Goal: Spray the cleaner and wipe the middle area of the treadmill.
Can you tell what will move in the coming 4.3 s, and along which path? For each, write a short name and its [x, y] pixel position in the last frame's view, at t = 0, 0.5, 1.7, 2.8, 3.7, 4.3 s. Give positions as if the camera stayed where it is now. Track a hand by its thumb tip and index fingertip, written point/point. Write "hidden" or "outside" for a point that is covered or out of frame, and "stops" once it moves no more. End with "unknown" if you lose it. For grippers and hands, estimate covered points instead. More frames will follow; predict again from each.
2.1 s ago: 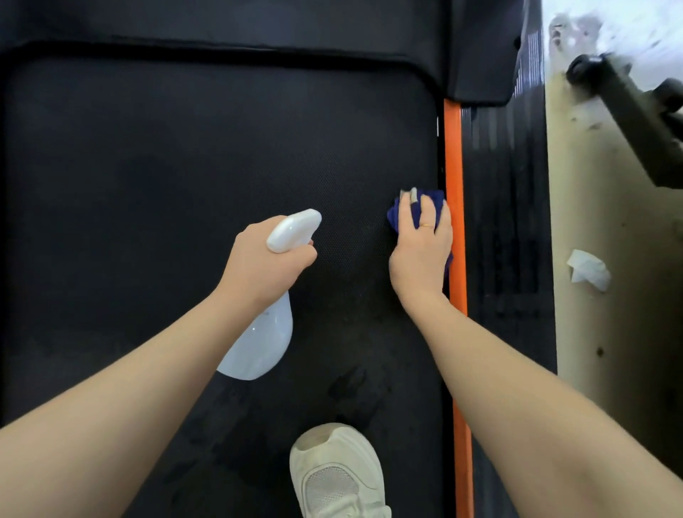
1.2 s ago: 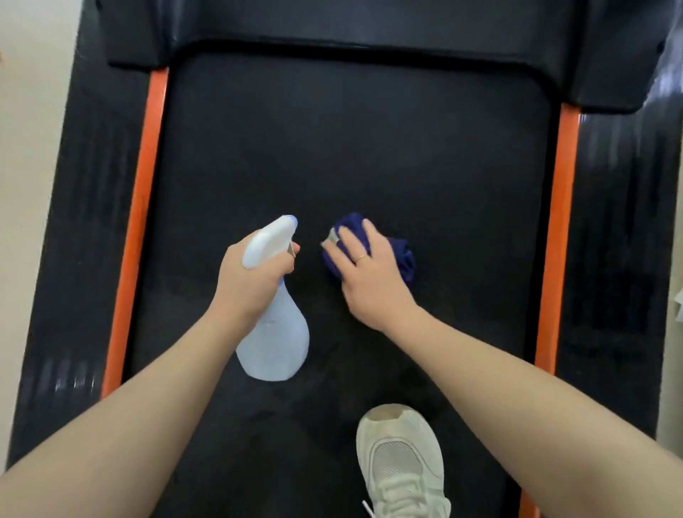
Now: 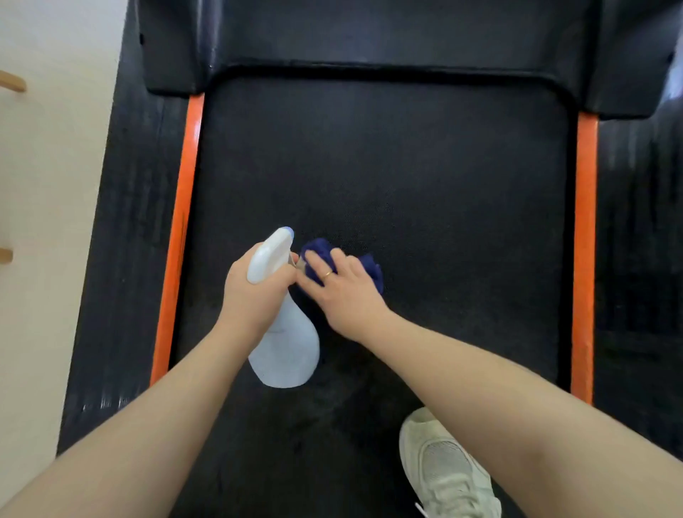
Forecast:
translucent white spray bottle: [280, 313] [282, 328] [339, 310] [186, 438] [110, 450] [134, 440]
dark blue cloth: [337, 266] [387, 289] [469, 272] [313, 346] [218, 285] [209, 368]
left hand: [292, 275]/[298, 264] [315, 285]/[323, 267] [369, 265]/[374, 243] [207, 384]/[213, 351] [96, 404]/[95, 397] [121, 398]/[132, 388]
right hand: [317, 297]/[292, 264] [380, 313]/[352, 272] [449, 291]/[444, 250] [293, 316]/[281, 309] [231, 304]/[205, 283] [221, 387]/[192, 374]

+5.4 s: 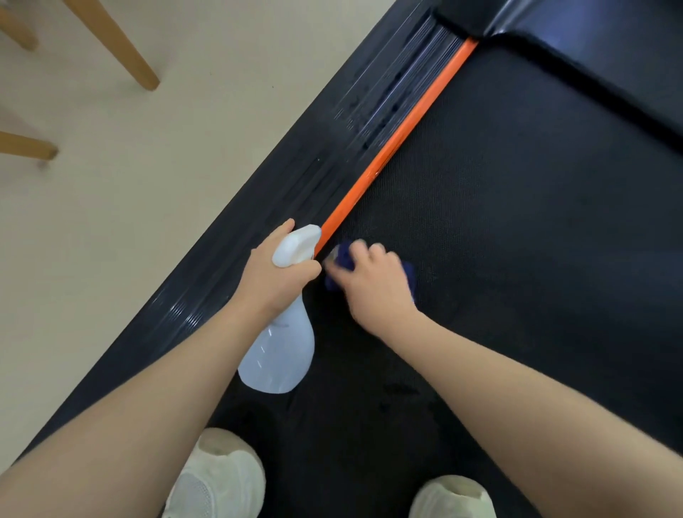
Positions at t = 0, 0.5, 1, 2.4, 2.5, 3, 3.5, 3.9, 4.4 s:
translucent white spray bottle: [284, 315] [295, 317] [312, 326] [294, 312] [291, 316] [285, 254] [227, 290] [229, 297] [298, 339]
dark blue cloth: [365, 269] [380, 262] [418, 240] [347, 280] [348, 272] [352, 138] [273, 214] [319, 162] [456, 288]
left hand: [312, 266]/[302, 224] [333, 266]/[329, 244] [358, 291]/[352, 276] [311, 264]/[315, 240] [310, 263]/[312, 243] [289, 197]/[292, 177] [224, 241]/[230, 243] [225, 248]/[222, 232] [343, 297]/[339, 290]
right hand: [348, 298]/[329, 267] [384, 293]/[352, 265] [407, 268]/[394, 224] [346, 312]/[317, 287] [352, 281]/[328, 257] [360, 141]/[345, 107] [252, 242]/[239, 242] [305, 172]/[289, 161] [465, 305]/[437, 278]

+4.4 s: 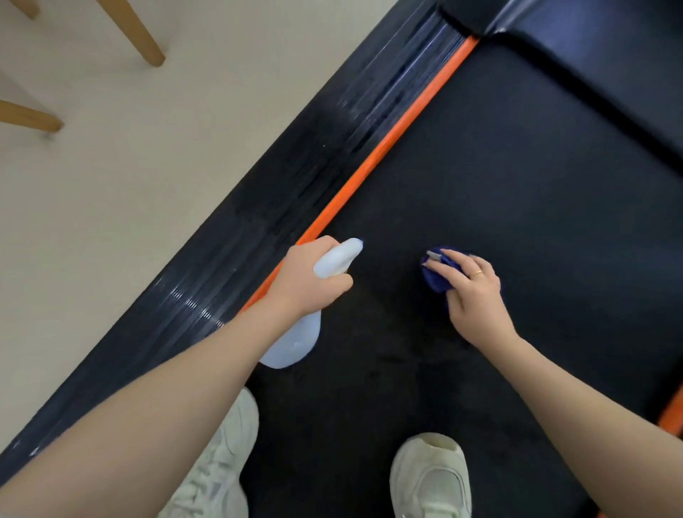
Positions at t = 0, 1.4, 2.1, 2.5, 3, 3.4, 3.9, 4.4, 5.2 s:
translucent white spray bottle: [305, 310] [326, 321] [367, 295] [341, 240] [317, 252] [335, 267] [348, 273] [359, 287] [361, 285]
dark blue cloth: [448, 272] [489, 243] [437, 304] [423, 238] [368, 244] [394, 264] [412, 289] [469, 288] [505, 299]
left hand: [347, 275]/[343, 268] [374, 274]/[359, 267] [423, 256]/[404, 245] [373, 189]/[359, 178] [341, 225]/[346, 190] [385, 250]/[389, 214] [401, 244]/[400, 226] [420, 280]/[422, 258] [419, 276]/[421, 255]
right hand: [455, 288]/[431, 263] [473, 251]/[461, 218] [430, 339]/[411, 302] [413, 259]/[414, 229] [349, 267]/[339, 239] [374, 292]/[372, 257] [410, 319]/[403, 280] [456, 306]/[464, 268] [486, 321]/[496, 279]

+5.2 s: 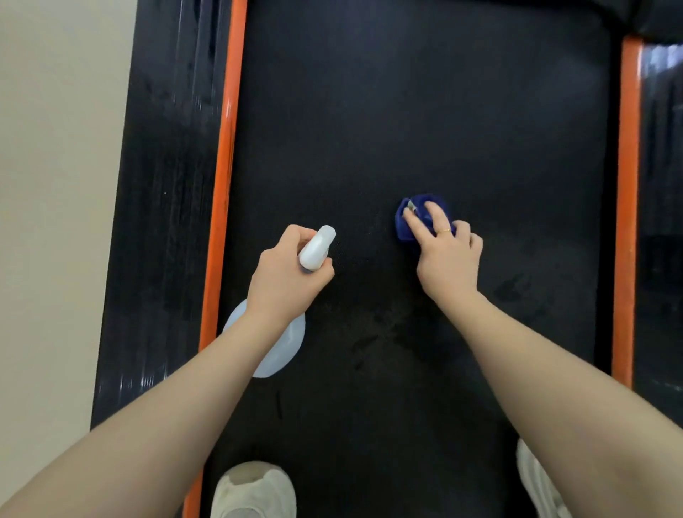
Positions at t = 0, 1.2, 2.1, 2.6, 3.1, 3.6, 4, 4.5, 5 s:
translucent white spray bottle: [282, 305] [475, 342] [386, 304] [369, 306] [387, 329] [402, 326] [439, 319] [506, 300] [510, 301]
dark blue cloth: [426, 221] [574, 261] [418, 297] [428, 219] [453, 244] [488, 302] [513, 299] [556, 232] [573, 229]
left hand: [329, 261]/[319, 239] [522, 292]/[506, 276] [401, 253]/[391, 236] [375, 258]/[361, 236] [408, 284]/[398, 260] [439, 281]/[430, 257] [461, 277]/[456, 256] [535, 252]/[527, 231] [549, 263]/[552, 243]
right hand: [424, 251]/[408, 209] [588, 260]/[580, 224] [434, 321]/[397, 314] [417, 233]/[391, 202] [458, 277]/[433, 247] [502, 328]/[471, 299] [525, 317]/[493, 293] [560, 253]/[530, 219] [573, 252]/[557, 213]

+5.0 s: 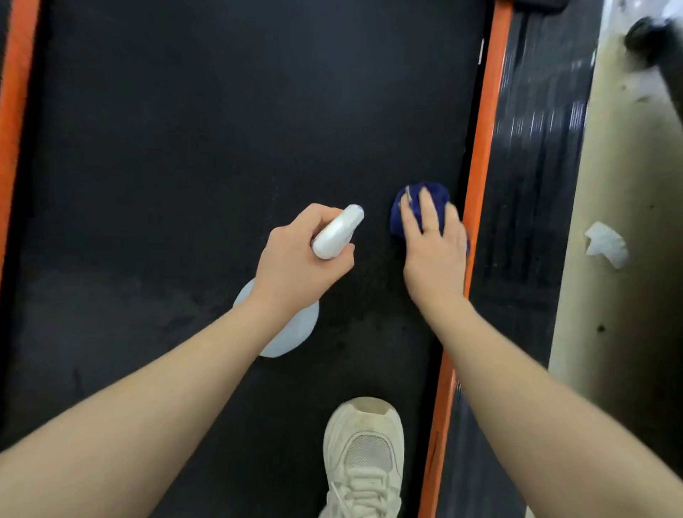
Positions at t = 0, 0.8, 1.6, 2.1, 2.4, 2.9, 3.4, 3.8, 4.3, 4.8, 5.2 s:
translucent white spray bottle: [297, 285] [247, 342] [268, 336] [261, 307] [261, 298] [199, 299] [63, 349] outside outside outside outside
dark blue cloth: [425, 215] [377, 257] [418, 282] [408, 260] [420, 230] [305, 297] [246, 278] [172, 317] [95, 288] [85, 267] [139, 269]
left hand: [350, 246]/[349, 223] [294, 297]/[293, 278] [322, 283]/[309, 244] [312, 248]/[286, 190] [304, 240]/[297, 224] [211, 242]/[188, 220] [88, 290]/[64, 263] [19, 322]/outside outside outside outside
right hand: [423, 240]/[411, 196] [378, 278]/[358, 240] [428, 287]/[426, 249] [402, 289]/[388, 248] [416, 254]/[409, 212] [296, 319]/[272, 305] [229, 295]/[190, 275] [164, 340]/[118, 326] [94, 300]/[47, 278] [74, 291]/[41, 258] [155, 306]/[114, 265]

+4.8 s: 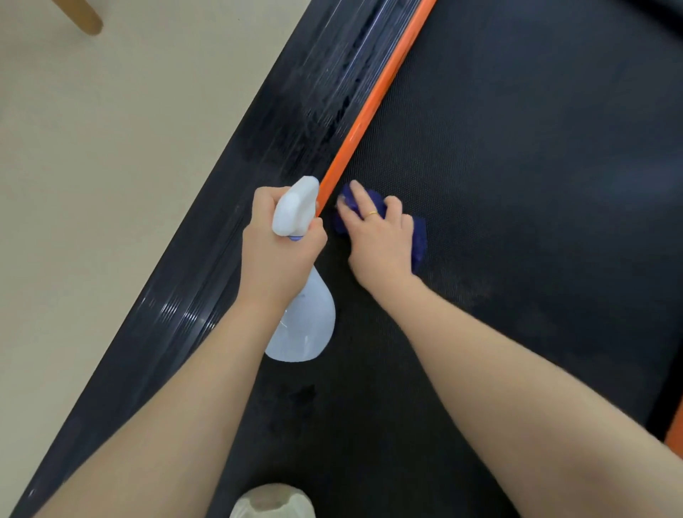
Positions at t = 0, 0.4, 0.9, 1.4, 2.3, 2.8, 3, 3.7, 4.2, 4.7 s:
translucent white spray bottle: [299, 276] [308, 278] [338, 292] [358, 301] [340, 287] [350, 292] [339, 284] [264, 325] [207, 347] [148, 403]
dark blue cloth: [377, 220] [412, 238] [425, 309] [495, 268] [442, 223] [559, 248] [503, 240] [349, 278] [291, 168] [207, 284]
left hand: [318, 220]/[298, 198] [337, 226]/[320, 199] [380, 243]/[371, 216] [424, 275]/[418, 248] [383, 240]/[377, 217] [406, 253]/[401, 230] [380, 235]/[373, 212] [276, 259]/[257, 242] [196, 277]/[147, 242] [124, 330]/[85, 308]
right hand: [357, 237]/[339, 198] [406, 276]/[390, 226] [432, 342]/[393, 309] [490, 293]/[471, 248] [433, 243]/[419, 201] [541, 259]/[556, 220] [484, 253]/[486, 208] [349, 291]/[309, 267] [296, 172]/[278, 130] [221, 307]/[193, 306]

